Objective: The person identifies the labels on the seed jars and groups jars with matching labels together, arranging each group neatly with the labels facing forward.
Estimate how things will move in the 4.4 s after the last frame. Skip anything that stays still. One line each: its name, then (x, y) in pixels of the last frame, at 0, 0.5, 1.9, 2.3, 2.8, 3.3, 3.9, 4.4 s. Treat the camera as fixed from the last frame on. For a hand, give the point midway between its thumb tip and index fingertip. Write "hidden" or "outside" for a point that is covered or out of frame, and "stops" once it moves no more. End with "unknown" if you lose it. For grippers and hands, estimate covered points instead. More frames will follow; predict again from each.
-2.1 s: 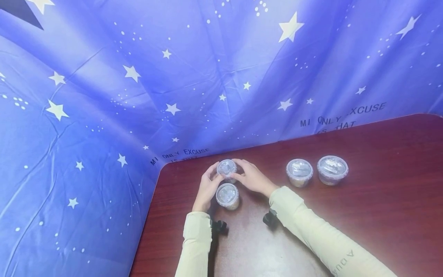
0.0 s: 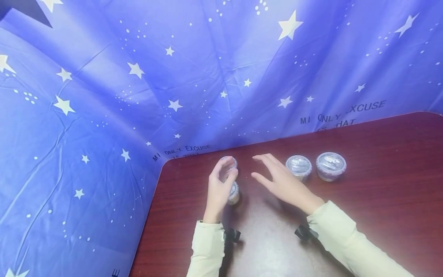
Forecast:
seed jar with yellow label: (298, 168) (298, 168) (298, 168) (298, 168) (294, 169) (292, 168) (291, 168) (287, 172)
left hand: (238, 164) (253, 174) (282, 177) (286, 173) (286, 170) (290, 169) (287, 169) (283, 171)
right hand: (256, 165) (271, 172) (309, 173) (307, 170) (303, 168) (301, 166) stops

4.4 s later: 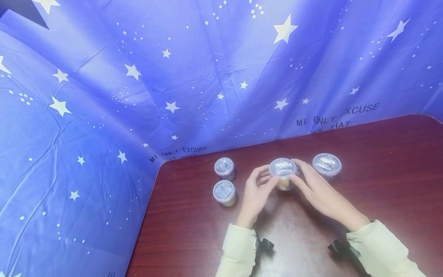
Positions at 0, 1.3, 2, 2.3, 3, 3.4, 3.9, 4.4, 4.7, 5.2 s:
seed jar with yellow label: (283, 173) (276, 189) stops
left hand: (279, 172) (271, 182) stops
right hand: (295, 167) (287, 177) stops

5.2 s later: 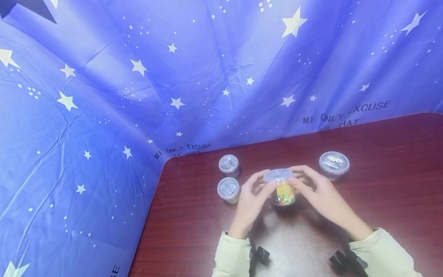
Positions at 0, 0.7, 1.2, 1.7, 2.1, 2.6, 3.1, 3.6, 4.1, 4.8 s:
seed jar with yellow label: (281, 187) (285, 185) (281, 185) (284, 189) (285, 185) (282, 186) (281, 188) (282, 189) (273, 188) (267, 186)
left hand: (277, 178) (278, 178) (277, 178) (280, 179) (278, 177) (277, 177) (276, 178) (274, 178) (265, 179) (262, 181)
right hand: (292, 176) (293, 175) (293, 175) (291, 177) (292, 175) (292, 176) (292, 175) (290, 177) (281, 178) (273, 182)

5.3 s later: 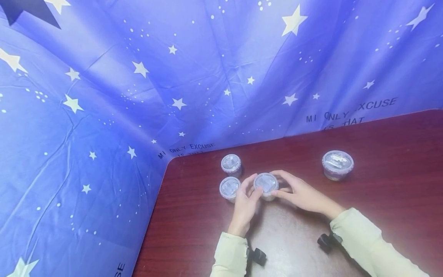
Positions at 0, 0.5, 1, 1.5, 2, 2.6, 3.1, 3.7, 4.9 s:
left hand: (263, 182) (262, 180) (262, 173) (265, 170) (284, 174) (306, 176) (320, 174) (323, 169) (333, 166)
right hand: (273, 185) (272, 184) (280, 177) (295, 171) (316, 170) (337, 170) (355, 169) (359, 164) (351, 165)

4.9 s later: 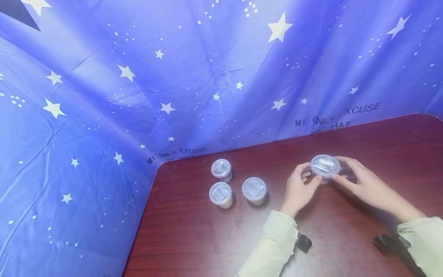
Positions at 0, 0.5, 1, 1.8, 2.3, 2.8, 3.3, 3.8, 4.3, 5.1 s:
seed jar with purple label: (325, 168) (323, 169) (318, 168) (314, 171) (304, 175) (295, 179) (288, 185) (280, 189) (277, 190) (273, 189)
left hand: (321, 170) (320, 169) (315, 168) (310, 170) (300, 174) (290, 178) (281, 181) (273, 183) stops
right hand: (338, 168) (336, 168) (331, 166) (327, 168) (317, 171) (310, 174) (302, 176) (295, 178) (290, 180) (286, 178)

